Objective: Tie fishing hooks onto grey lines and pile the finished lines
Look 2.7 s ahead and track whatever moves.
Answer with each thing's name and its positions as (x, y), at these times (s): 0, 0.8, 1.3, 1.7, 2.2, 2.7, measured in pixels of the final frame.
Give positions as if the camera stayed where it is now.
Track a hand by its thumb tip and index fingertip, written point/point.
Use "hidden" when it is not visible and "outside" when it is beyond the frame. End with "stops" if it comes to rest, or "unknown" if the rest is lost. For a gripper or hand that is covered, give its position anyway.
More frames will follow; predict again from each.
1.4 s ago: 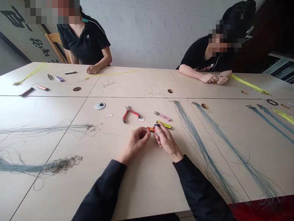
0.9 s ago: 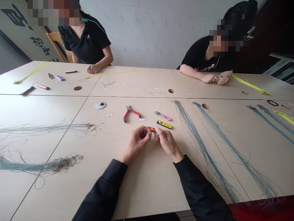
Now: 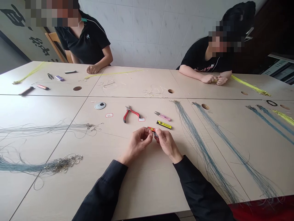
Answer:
silver and black lighter: (156, 134) (156, 135) (155, 134) (159, 131) stops
right hand: (156, 128)/(159, 140) (156, 128)/(160, 141) (156, 130)/(160, 141) (159, 125)/(155, 134) stops

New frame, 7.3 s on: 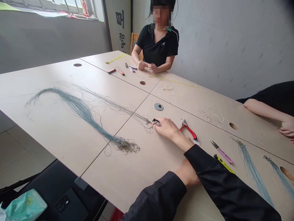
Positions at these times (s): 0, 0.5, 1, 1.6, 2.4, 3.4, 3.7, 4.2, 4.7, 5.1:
silver and black lighter: (157, 123) (157, 117) (159, 119) (159, 126) (224, 157) (234, 166) (239, 169) (238, 170) (235, 170) (234, 169)
grey line with hook: hidden hidden (132, 113) (132, 114) (168, 133) (190, 144) (189, 143) stops
right hand: (155, 125)/(155, 127) (155, 120)/(154, 121) (157, 124)/(159, 125) (159, 130)/(163, 130) (217, 158)/(220, 165) (227, 164)/(224, 170) (229, 165)/(219, 163) (228, 165)/(227, 173) (226, 166)/(221, 170) (225, 164)/(217, 166)

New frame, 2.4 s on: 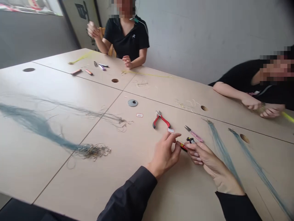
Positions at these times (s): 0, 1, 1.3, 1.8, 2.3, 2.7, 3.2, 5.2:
silver and black lighter: (191, 141) (199, 147) (202, 149) (201, 150) (199, 151) stops
grey line with hook: (140, 130) (159, 136) (158, 136) (158, 136) (157, 136) (157, 136) (158, 136) (152, 136)
left hand: (178, 144)/(182, 136) (188, 151)/(188, 153) (187, 148)/(184, 151) (187, 147)/(185, 148) (188, 147)/(182, 150) (186, 144)/(181, 148) (188, 146)/(183, 149) (187, 146)/(184, 149)
right hand: (184, 144)/(189, 149) (193, 147)/(192, 153) (193, 147)/(188, 147) (192, 148)/(193, 155) (191, 149)/(188, 154) (190, 148)/(186, 151) (189, 149)/(188, 154) (187, 149)/(185, 150)

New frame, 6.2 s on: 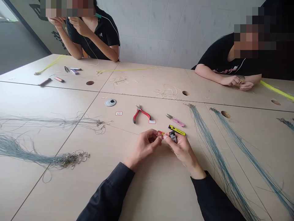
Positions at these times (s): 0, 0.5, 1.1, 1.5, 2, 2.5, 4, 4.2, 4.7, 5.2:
silver and black lighter: (173, 136) (173, 137) (172, 137) (172, 137) (171, 139) (172, 138) (169, 140) (167, 139) (167, 139) (173, 134)
right hand: (164, 135)/(164, 141) (164, 135)/(166, 142) (165, 137)/(165, 141) (164, 136)/(165, 141) (163, 137)/(165, 142) (164, 137)/(166, 142) (169, 130)/(170, 146) (168, 131)/(169, 146) (168, 131)/(168, 144) (165, 133)/(165, 137)

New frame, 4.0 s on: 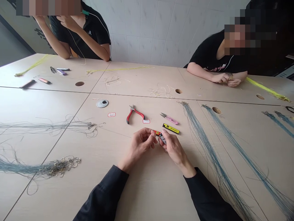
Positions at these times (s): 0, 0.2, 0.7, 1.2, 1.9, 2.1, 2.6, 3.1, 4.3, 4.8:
silver and black lighter: (163, 139) (161, 138) (161, 138) (166, 133) (166, 134) (166, 134) (165, 135) (166, 134) hidden hidden
grey line with hook: (124, 135) (124, 135) (123, 135) (123, 135) (123, 135) (123, 135) (123, 135) (123, 133) (175, 133) (204, 139)
right hand: (162, 129)/(164, 145) (161, 130)/(163, 145) (162, 130)/(162, 143) (159, 132)/(159, 136) (158, 133)/(160, 141) (158, 133)/(160, 140) (156, 135)/(157, 140) (158, 132)/(158, 137) unknown

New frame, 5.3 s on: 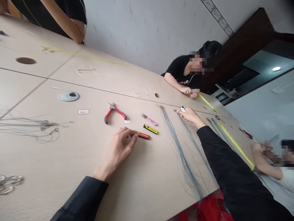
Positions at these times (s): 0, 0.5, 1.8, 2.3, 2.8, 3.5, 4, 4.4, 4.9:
red lighter: (143, 135) (143, 135) (134, 140) (130, 154) (123, 175) (128, 138) (139, 138) (147, 138) (148, 137)
silver and black lighter: (183, 110) (202, 152) hidden hidden (169, 148) (141, 124) (142, 125) stops
grey line with hook: (193, 141) (202, 150) hidden hidden hidden hidden hidden hidden hidden
left hand: (137, 134)/(137, 138) (138, 134)/(136, 137) (129, 145)/(130, 137) unknown
right hand: (177, 112)/(178, 114) (194, 152)/(195, 157) unknown

